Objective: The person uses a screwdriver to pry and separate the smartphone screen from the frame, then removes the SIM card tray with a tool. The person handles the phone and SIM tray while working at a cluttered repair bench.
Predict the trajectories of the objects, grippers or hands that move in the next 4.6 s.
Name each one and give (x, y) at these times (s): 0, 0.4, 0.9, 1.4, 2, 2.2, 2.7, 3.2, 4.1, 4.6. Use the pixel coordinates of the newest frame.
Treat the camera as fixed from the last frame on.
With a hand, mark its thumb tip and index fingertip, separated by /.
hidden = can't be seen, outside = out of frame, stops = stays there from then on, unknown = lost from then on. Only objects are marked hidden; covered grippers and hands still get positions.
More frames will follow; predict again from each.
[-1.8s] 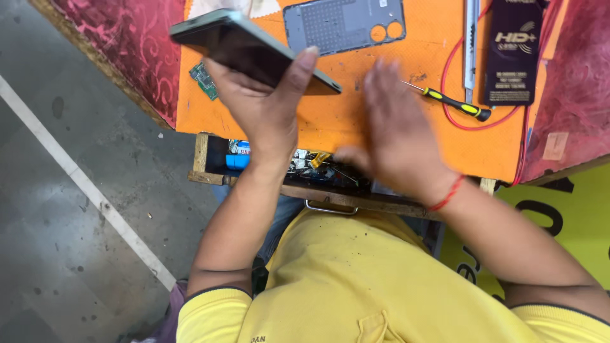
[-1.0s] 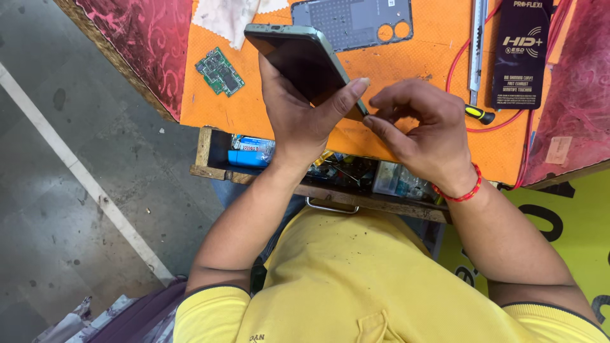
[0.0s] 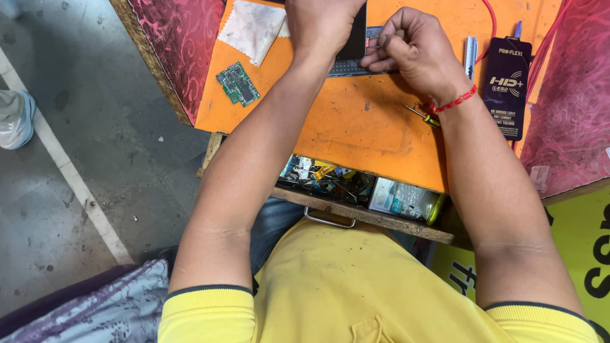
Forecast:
smartphone with black screen and pale green frame: (353, 33) (352, 35) (351, 35) (293, 57) (412, 234) (417, 233) (369, 205) (338, 183) (366, 181) (399, 193)
small SIM card tray: (369, 43) (366, 45) (369, 45) (358, 58) (246, 127) (246, 129) (337, 66) (294, 94) (227, 138) (236, 127)
left hand: outside/(343, 0) outside outside (325, 68)/(303, 32) (406, 305)/(427, 232) (408, 300)/(438, 223) (373, 259)/(378, 197) (351, 220)/(344, 163) (384, 220)/(380, 165) (409, 242)/(413, 181)
right hand: (391, 38)/(384, 38) (373, 42)/(375, 34) (371, 44)/(372, 42) (360, 59)/(366, 55) (255, 125)/(255, 119) (257, 125)/(255, 121) (348, 67)/(358, 73) (430, 83)/(442, 87) (228, 136)/(227, 132) (241, 125)/(240, 117)

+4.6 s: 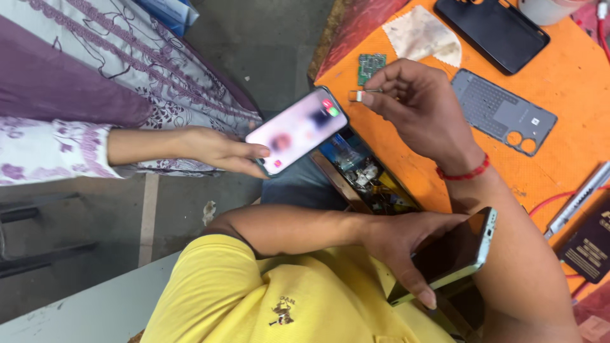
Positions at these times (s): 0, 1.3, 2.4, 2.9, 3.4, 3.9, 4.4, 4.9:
smartphone with black screen and pale green frame: (448, 257) (427, 234) (406, 235) (448, 166) (489, 137) (480, 136) stops
small SIM card tray: (357, 95) (438, 97) (384, 93) (400, 91) stops
left hand: (427, 303)/(467, 257) (403, 273)/(442, 237) (381, 274)/(420, 240) (448, 206)/(458, 165) (505, 158)/(503, 123) (500, 155)/(497, 122) (499, 157)/(494, 122) (500, 160)/(493, 124)
right hand: (365, 97)/(369, 89) (442, 100)/(444, 98) (391, 95)/(396, 88) (514, 127)/(508, 120) (494, 209)/(500, 200) (486, 206)/(492, 199) stops

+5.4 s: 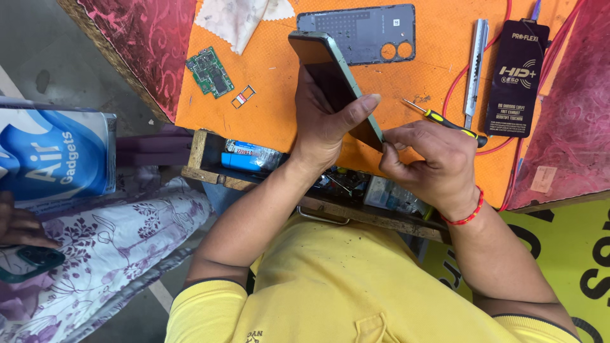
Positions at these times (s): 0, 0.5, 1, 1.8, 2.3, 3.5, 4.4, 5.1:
smartphone with black screen and pale green frame: (336, 88) (342, 92) (364, 94) (394, 104) (400, 119) (383, 154) (349, 129) (355, 129)
left hand: (372, 103)/(344, 57) (360, 81)/(348, 68) (391, 105)/(373, 75) (430, 137)/(393, 89) (429, 162)/(388, 104) (407, 182)/(384, 132) (370, 155)/(307, 73) (376, 149)/(319, 100)
right hand: (388, 142)/(390, 138) (381, 136)/(383, 124) (384, 118)/(406, 92) (448, 113)/(452, 108) (447, 136)/(442, 113) (433, 152)/(424, 135) (418, 156)/(406, 151) (400, 150)/(371, 128)

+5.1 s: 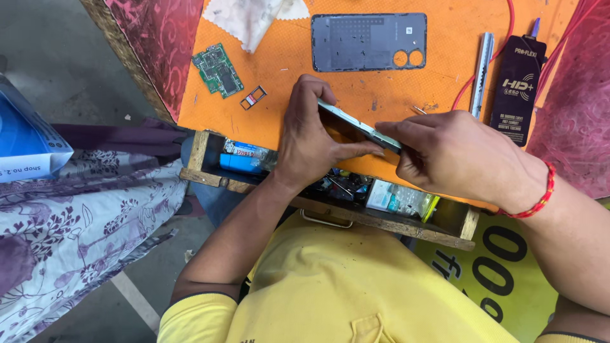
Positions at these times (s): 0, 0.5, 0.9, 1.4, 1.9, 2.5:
smartphone with black screen and pale green frame: (360, 131) (370, 135) (362, 127) (356, 112) (368, 120) (391, 126)
left hand: (379, 152)/(326, 100) (378, 149)/(331, 100) (374, 146)/(288, 85) (381, 154)/(354, 94) (387, 179)/(354, 97) (395, 188)/(365, 89)
right hand: (405, 154)/(377, 131) (388, 166)/(383, 126) (398, 162)/(403, 146) (393, 187)/(389, 155) (393, 183)/(394, 161) (428, 131)/(438, 70)

